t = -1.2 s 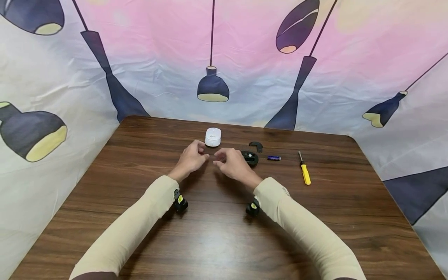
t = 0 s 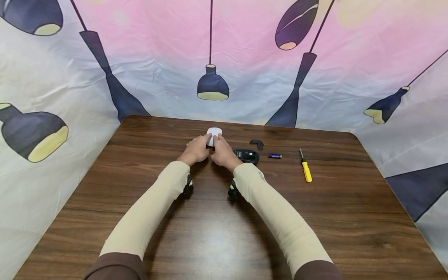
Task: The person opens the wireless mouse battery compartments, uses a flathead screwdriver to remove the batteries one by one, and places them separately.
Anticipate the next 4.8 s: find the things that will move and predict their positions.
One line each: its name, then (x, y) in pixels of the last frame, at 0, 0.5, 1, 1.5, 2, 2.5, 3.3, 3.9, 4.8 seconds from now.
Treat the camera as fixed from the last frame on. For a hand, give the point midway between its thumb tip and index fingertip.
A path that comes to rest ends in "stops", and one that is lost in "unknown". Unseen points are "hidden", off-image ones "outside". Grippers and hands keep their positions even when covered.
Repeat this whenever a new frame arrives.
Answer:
white wireless mouse: (214, 137) (212, 144) (211, 153) (211, 162) (214, 173) (223, 180) (237, 183) (243, 181) (245, 172)
left hand: (203, 141) (203, 149) (201, 158) (205, 166) (207, 179) (216, 186) (230, 188) (237, 184) (237, 175)
right hand: (208, 144) (208, 152) (208, 159) (206, 166) (209, 177) (218, 183) (232, 186) (238, 183) (241, 173)

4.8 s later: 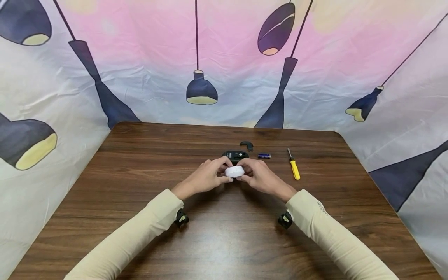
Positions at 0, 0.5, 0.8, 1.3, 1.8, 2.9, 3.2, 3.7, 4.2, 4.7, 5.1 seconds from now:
white wireless mouse: (234, 172) (235, 172) (235, 172) (233, 175) (232, 176) (232, 180) (232, 180) (232, 179) (231, 180) (228, 180) (227, 177)
white battery cover: hidden (236, 165) (236, 163) (235, 163) (234, 163) (234, 167) (235, 167) (234, 165) (236, 163) (247, 165) (255, 171)
left hand: (227, 175) (228, 169) (228, 165) (227, 165) (227, 164) (227, 177) (227, 177) (227, 176) (226, 177) (222, 174) (222, 172)
right hand: (231, 173) (231, 168) (230, 166) (230, 166) (227, 167) (227, 171) (228, 170) (229, 168) (231, 165) (242, 165) (250, 170)

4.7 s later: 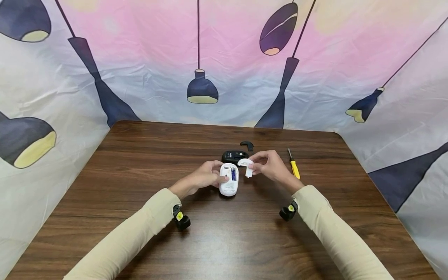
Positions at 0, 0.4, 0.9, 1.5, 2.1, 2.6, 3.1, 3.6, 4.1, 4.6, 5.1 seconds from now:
white wireless mouse: (229, 180) (228, 177) (230, 176) (231, 174) (230, 172) (230, 171) (230, 170) (230, 168) stops
white battery cover: (248, 165) (256, 171) stops
yellow-handled screwdriver: (293, 165) (293, 165) (293, 165) (293, 165) (293, 165) (294, 164) (293, 162) (284, 150) (272, 149) (267, 153) (263, 155)
left hand: (223, 174) (222, 172) (223, 173) (225, 171) (226, 171) (226, 170) (226, 171) (225, 169) (222, 164) stops
right hand: (243, 165) (251, 170) (251, 168) (253, 164) (282, 157) (291, 175) (293, 172) (288, 156) (277, 151) (270, 149) (263, 149)

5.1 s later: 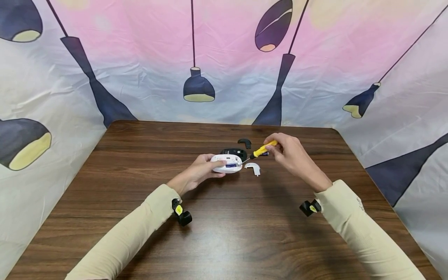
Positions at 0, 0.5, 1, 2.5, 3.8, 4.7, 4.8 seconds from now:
yellow-handled screwdriver: (259, 152) (254, 155) (252, 157) (261, 162) (262, 160) (284, 155) (286, 156)
right hand: (260, 147) (253, 150) (251, 153) (266, 162) (266, 162) (288, 164) (288, 165)

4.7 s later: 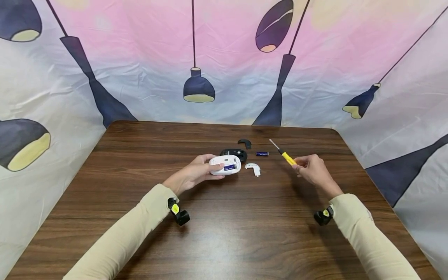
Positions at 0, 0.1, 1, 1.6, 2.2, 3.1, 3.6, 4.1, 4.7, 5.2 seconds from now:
blue battery: (230, 167) (229, 167) (229, 165) (231, 166) (233, 167) (234, 170) (233, 170) (234, 171) (238, 169) (254, 164)
right hand: (288, 164) (288, 166) (286, 172) (266, 161) (238, 165) (236, 169) (233, 169) (234, 169) (238, 168) (255, 163)

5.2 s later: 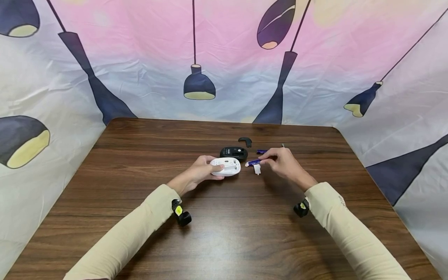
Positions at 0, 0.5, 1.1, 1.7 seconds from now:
blue battery: (254, 163) (268, 164) stops
right hand: (255, 161) (268, 163) (270, 166) (270, 167)

